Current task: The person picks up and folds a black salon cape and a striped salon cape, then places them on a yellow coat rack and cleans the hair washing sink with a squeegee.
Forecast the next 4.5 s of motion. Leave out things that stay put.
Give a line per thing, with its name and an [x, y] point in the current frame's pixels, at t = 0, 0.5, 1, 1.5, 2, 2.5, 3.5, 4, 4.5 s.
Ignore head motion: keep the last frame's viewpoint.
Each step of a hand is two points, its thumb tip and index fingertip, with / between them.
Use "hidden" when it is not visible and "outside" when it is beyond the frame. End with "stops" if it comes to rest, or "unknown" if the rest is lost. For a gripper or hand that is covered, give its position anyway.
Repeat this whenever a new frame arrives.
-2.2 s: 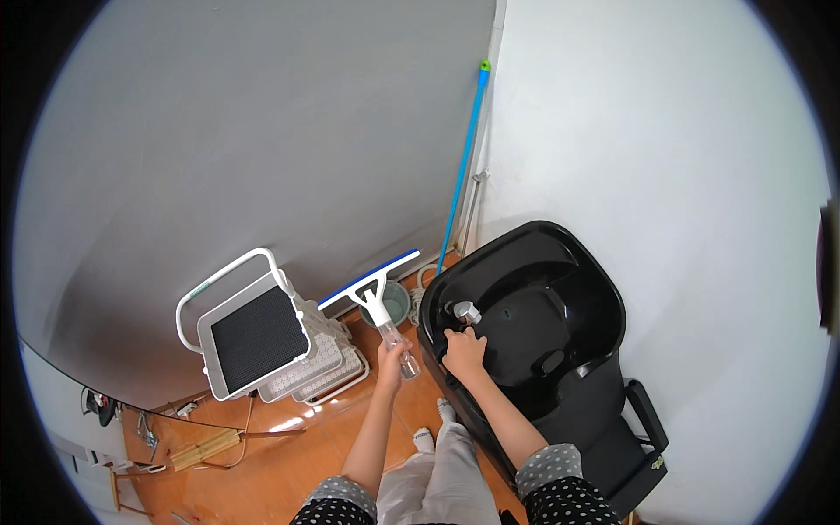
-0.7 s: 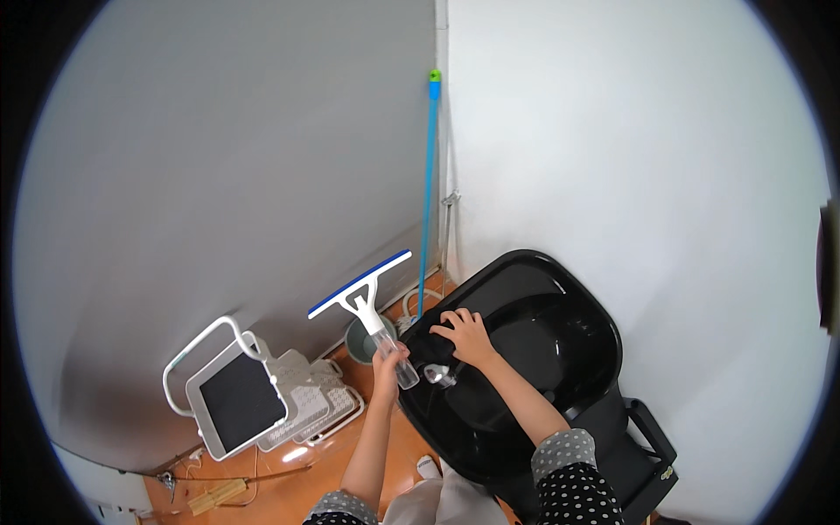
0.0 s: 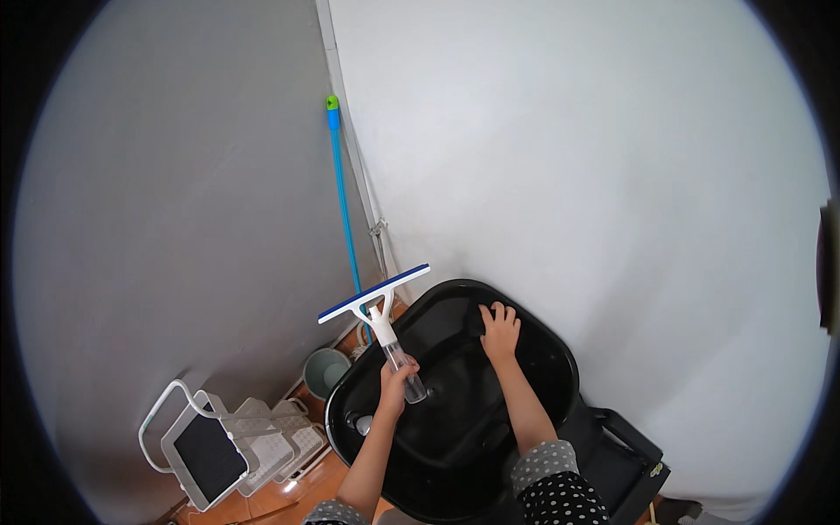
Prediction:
white and blue spray squeegee: [383, 331] [397, 387] [399, 477] [416, 489] [516, 445] [519, 412] [500, 458] [499, 483] [525, 485]
black cloth: [488, 322] [488, 386] [454, 482] [445, 508] [421, 487] [411, 456] [381, 486] [386, 509] [423, 504]
left hand: [414, 368]/[413, 364] [426, 427]/[427, 416] [418, 517]/[425, 506] [437, 515]/[435, 503] [433, 483]/[422, 477] [424, 464]/[416, 460] [383, 498]/[381, 491] [382, 516]/[380, 510] [413, 507]/[413, 502]
right hand: [485, 335]/[483, 307] [484, 399]/[492, 386] [442, 487]/[451, 463] [417, 510]/[430, 489] [526, 430]/[505, 441] [519, 388]/[515, 414] [500, 436]/[497, 458] [496, 467]/[496, 486] [526, 464]/[521, 486]

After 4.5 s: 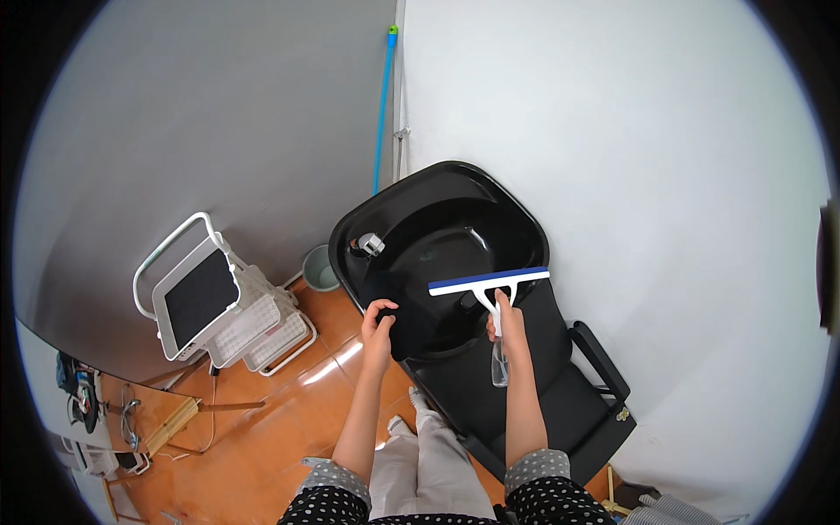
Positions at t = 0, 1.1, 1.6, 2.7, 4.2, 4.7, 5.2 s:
white and blue spray squeegee: [497, 319] [396, 261] [407, 242] [402, 241] [407, 244] [398, 243] [398, 244]
black cloth: [402, 315] [437, 321] [481, 245] [464, 267] [463, 250] [440, 271] [467, 252]
left hand: [391, 320]/[394, 309] [432, 306]/[427, 305] [428, 277]/[425, 276] [423, 273]/[419, 272] [424, 273]/[418, 274] [419, 270]/[413, 271] [416, 276]/[410, 276]
right hand: [499, 293]/[494, 319] [439, 287]/[437, 296] [466, 252]/[486, 247] [460, 280]/[455, 254] [444, 249]/[456, 235] [427, 275]/[428, 252] [449, 255]/[461, 237]

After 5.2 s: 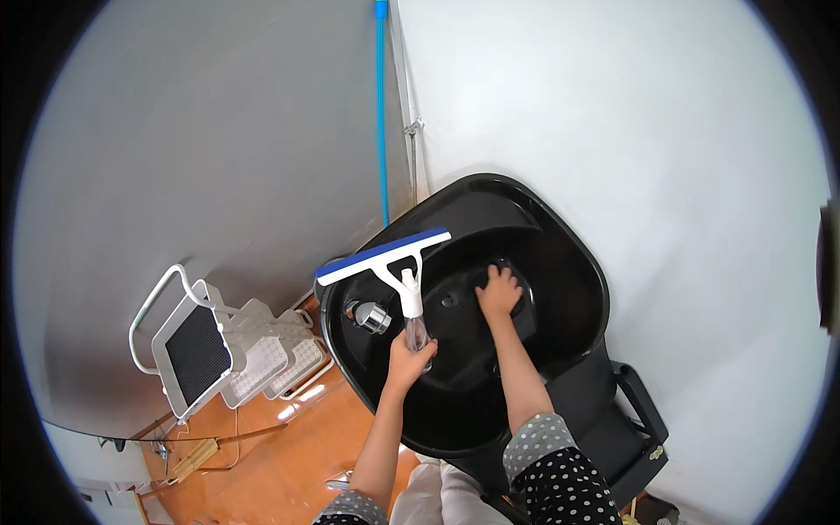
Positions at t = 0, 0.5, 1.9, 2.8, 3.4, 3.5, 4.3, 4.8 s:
white and blue spray squeegee: [411, 299] [402, 307] [410, 307] [418, 305] [403, 306] [400, 304] [413, 313] [431, 317]
black cloth: [503, 286] [439, 351] [465, 346] [484, 339] [447, 359] [445, 355] [513, 301] [488, 318]
left hand: [435, 342]/[428, 342] [424, 354]/[419, 351] [429, 355]/[421, 354] [431, 353]/[423, 352] [429, 348]/[421, 348] [426, 348]/[418, 347] [427, 356]/[418, 354] [438, 362]/[429, 358]
right hand: [480, 290]/[494, 267] [421, 362]/[415, 342] [466, 353]/[444, 339] [464, 357]/[463, 352] [435, 376]/[427, 351] [428, 360]/[423, 341] [503, 307]/[532, 291] [464, 331]/[494, 311]

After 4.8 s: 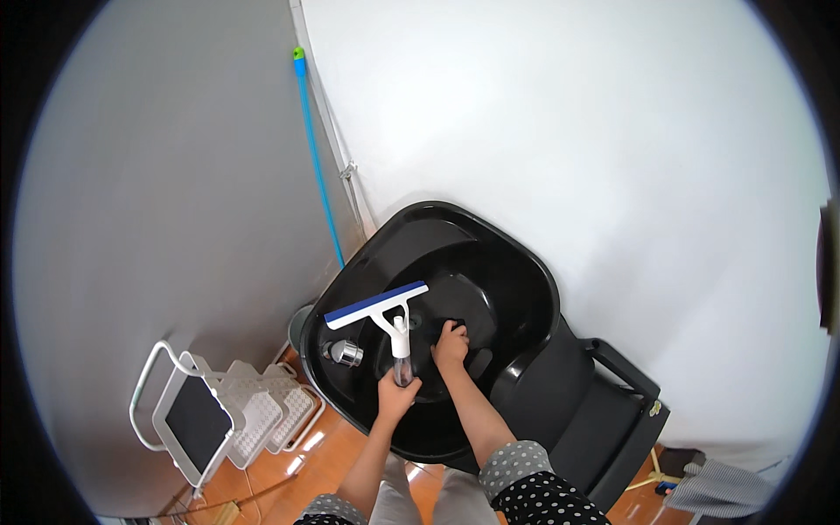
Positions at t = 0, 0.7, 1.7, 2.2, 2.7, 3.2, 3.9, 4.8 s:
white and blue spray squeegee: [400, 341] [404, 341] [434, 364] [470, 327] [468, 309] [437, 358] [400, 440] [357, 363]
black cloth: [454, 329] [434, 378] [413, 411] [400, 393] [399, 404] [380, 434] [379, 483] [406, 359]
left hand: [417, 379]/[408, 378] [414, 391]/[417, 378] [419, 399]/[427, 382] [403, 383]/[394, 380] [398, 397]/[393, 396] [374, 428]/[373, 426] [401, 488]/[384, 473] [420, 389]/[410, 375]
right hand: [435, 347]/[458, 322] [422, 382]/[451, 367] [444, 343]/[426, 349] [477, 299]/[467, 325] [474, 284]/[467, 304] [436, 336]/[434, 353] [390, 432]/[394, 431] [409, 349]/[405, 326]

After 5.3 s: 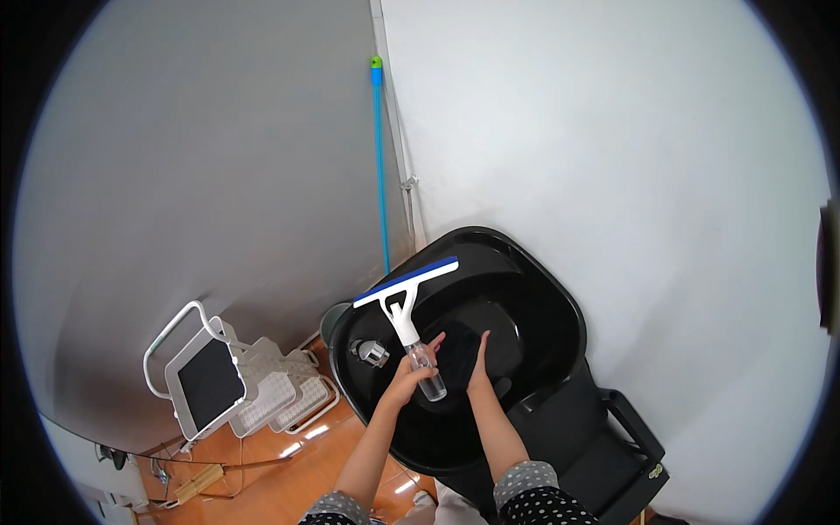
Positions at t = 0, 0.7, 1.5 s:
black cloth: [459, 356] [491, 283] [444, 300]
left hand: [436, 372]/[433, 362] [427, 360]/[419, 354] [420, 359]/[410, 352]
right hand: [489, 329]/[449, 328] [482, 292]/[510, 271] [431, 315]/[424, 288]

